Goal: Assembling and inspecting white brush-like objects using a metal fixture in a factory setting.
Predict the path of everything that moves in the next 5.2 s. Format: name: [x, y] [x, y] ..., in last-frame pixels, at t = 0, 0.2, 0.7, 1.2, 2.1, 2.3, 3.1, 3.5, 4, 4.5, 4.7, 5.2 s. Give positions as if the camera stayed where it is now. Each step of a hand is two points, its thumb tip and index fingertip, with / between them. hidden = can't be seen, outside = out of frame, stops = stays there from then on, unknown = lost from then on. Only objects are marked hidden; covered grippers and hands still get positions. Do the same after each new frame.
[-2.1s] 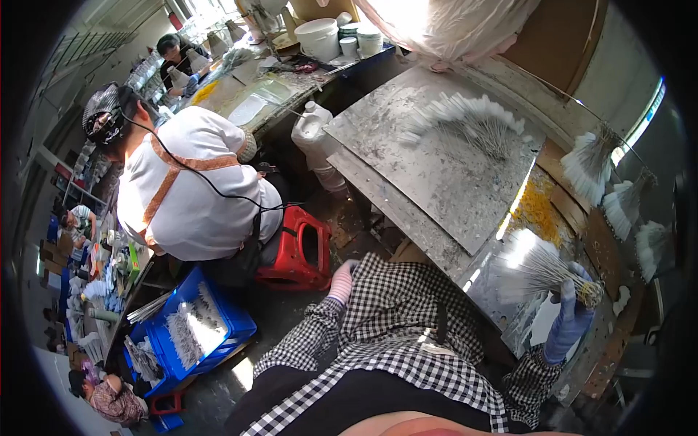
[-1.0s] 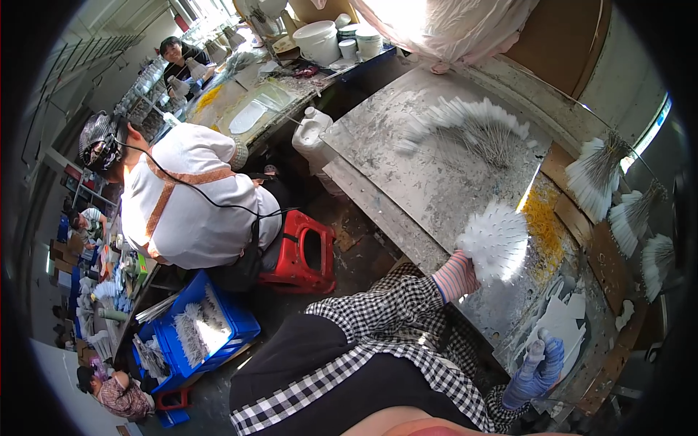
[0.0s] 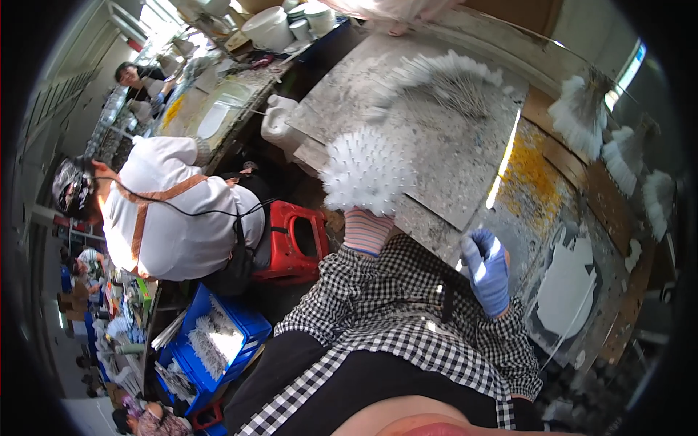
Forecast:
banded bundle of white wire brushes: [366, 174] [382, 173] [434, 176] [502, 226] [557, 238] [563, 241] [590, 242] [591, 253] [585, 250] [579, 252] [587, 254] [590, 246]
left hand: [349, 191]/[363, 180] [368, 180]/[382, 170] [413, 167]/[432, 162] [514, 189]/[518, 183] [566, 227]/[584, 213] [573, 230]/[590, 218] [583, 289]/[594, 284] [584, 291]/[592, 294] [580, 286]/[590, 298] [576, 282]/[586, 295] [580, 278]/[593, 284] [613, 241]/[620, 230]
right hand: [467, 239]/[466, 247] [489, 249]/[488, 256] [482, 253]/[486, 255] [574, 276]/[570, 268] [549, 273]/[553, 262] [555, 273]/[560, 262] [574, 284]/[584, 275] [571, 284]/[582, 273] [561, 276]/[572, 268] [557, 276]/[567, 266] [561, 278]/[569, 272] [587, 272]/[594, 266]

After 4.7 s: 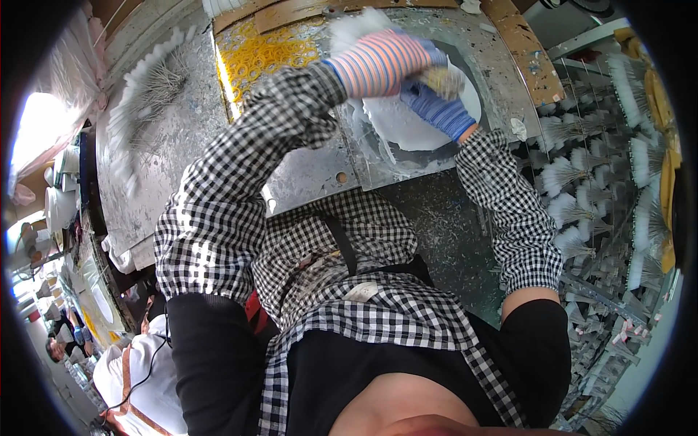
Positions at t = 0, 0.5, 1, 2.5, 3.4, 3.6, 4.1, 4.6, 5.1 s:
banded bundle of white wire brushes: [384, 46] [352, 43] [347, 49] [283, 146] [329, 89] [355, 85] [384, 68] [375, 58] [356, 169]
left hand: [407, 72]/[431, 60] [371, 3]/outside [332, 10]/outside [315, 149]/[307, 121] [320, 41]/[320, 28] [357, 29]/[359, 15] [417, 80]/[432, 68] [403, 83]/[431, 64] [287, 136]/[323, 125]
right hand: [395, 92]/[399, 77] [392, 63]/[398, 48] [428, 53]/[431, 31] [433, 141]/[427, 153] [385, 105]/[385, 89] [388, 104]/[392, 82] [393, 98]/[397, 83] [398, 103]/[400, 90] [423, 26]/outside

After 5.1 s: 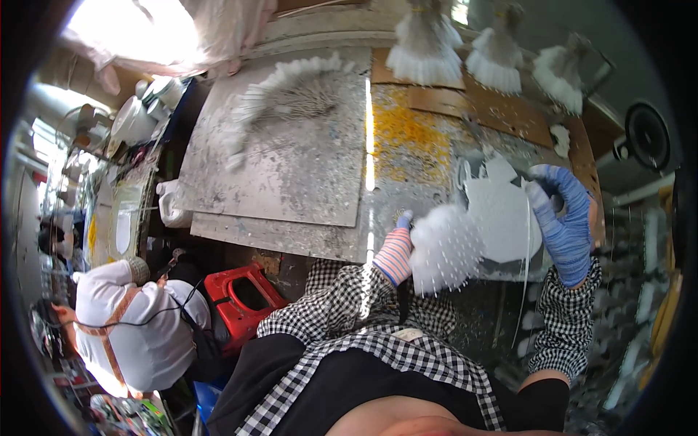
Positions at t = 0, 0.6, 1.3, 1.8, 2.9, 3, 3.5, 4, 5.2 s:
banded bundle of white wire brushes: [445, 249] [219, 205] [256, 427] [296, 430] [334, 433] [334, 434] outside [329, 424] [327, 425]
left hand: [412, 203]/[435, 208] [228, 193]/[203, 174] [244, 410]/[239, 404] [278, 425]/[277, 410] outside/[321, 426] outside/[307, 430] outside [304, 428]/[302, 430] [309, 423]/[307, 426]
right hand: [537, 185]/[541, 167] [252, 139]/[240, 131] [263, 218]/[240, 210] [262, 210]/[242, 202] [258, 216]/[237, 205] [258, 213]/[238, 201] [257, 221]/[239, 209] [259, 214]/[238, 205] [116, 242]/[110, 233]

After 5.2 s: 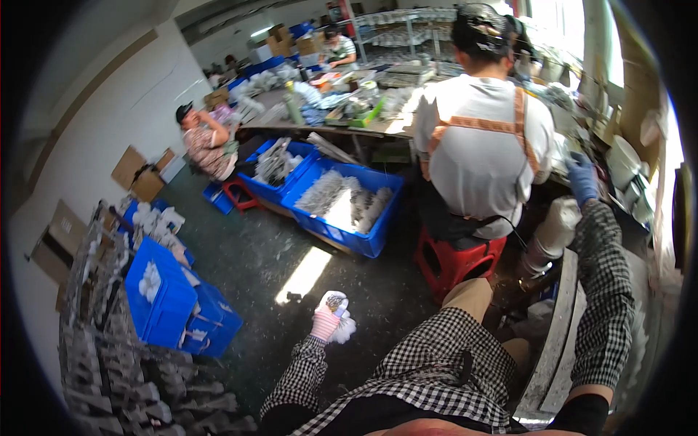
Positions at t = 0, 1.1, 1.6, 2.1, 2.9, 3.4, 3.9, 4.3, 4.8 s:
banded bundle of white wire brushes: [339, 318] [337, 334] [347, 317] [385, 283] [617, 361] [629, 359] [619, 367] [623, 368] [624, 370]
left hand: [349, 302]/[345, 298] [348, 317]/[344, 312] [359, 299]/[356, 295] [410, 268]/[405, 261] unknown
right hand: [568, 159]/[571, 151] [413, 284]/[412, 264] [474, 304]/[480, 283] [502, 278]/[512, 247] unknown

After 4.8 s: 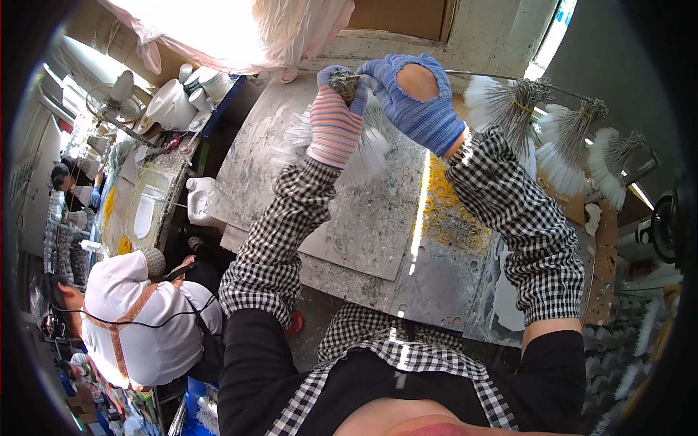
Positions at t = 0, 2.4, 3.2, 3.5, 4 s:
banded bundle of white wire brushes: [360, 140] [418, 117] stops
bunch of loose white wire brushes: [294, 140] [270, 172] [267, 203] [298, 154] [436, 279]
left hand: [361, 91]/[348, 83] [282, 221]/[295, 182] [277, 200]/[281, 193] [317, 185]/[318, 170] [448, 288]/[448, 272]
right hand: [372, 81]/[369, 72] [310, 166]/[319, 135] [309, 154]/[310, 131] [352, 192]/[369, 141] [444, 300]/[448, 273]

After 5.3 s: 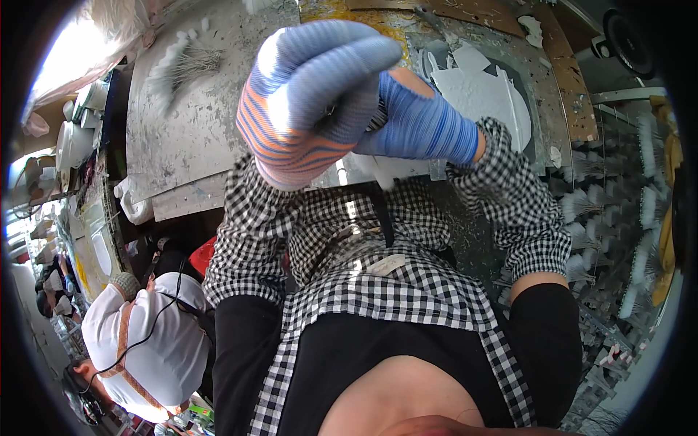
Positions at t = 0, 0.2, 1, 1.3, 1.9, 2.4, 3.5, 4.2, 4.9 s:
bunch of loose white wire brushes: [373, 125] [352, 120] [361, 119] [364, 119] hidden hidden hidden hidden [483, 90]
left hand: [366, 76]/[370, 52] [356, 106]/[371, 89] [388, 135]/[410, 114] [352, 102]/[374, 83] [402, 123]/[417, 112] [396, 112]/[419, 101] [388, 91]/[420, 83] [530, 76]/[533, 69] [519, 67]/[526, 60]
right hand: [342, 153]/[336, 109] [342, 126]/[349, 108] [348, 137]/[345, 126] [350, 133]/[354, 120] [363, 130]/[357, 119] [352, 137]/[354, 115] [347, 131]/[353, 116] [464, 86]/[478, 68] [456, 81]/[462, 67]

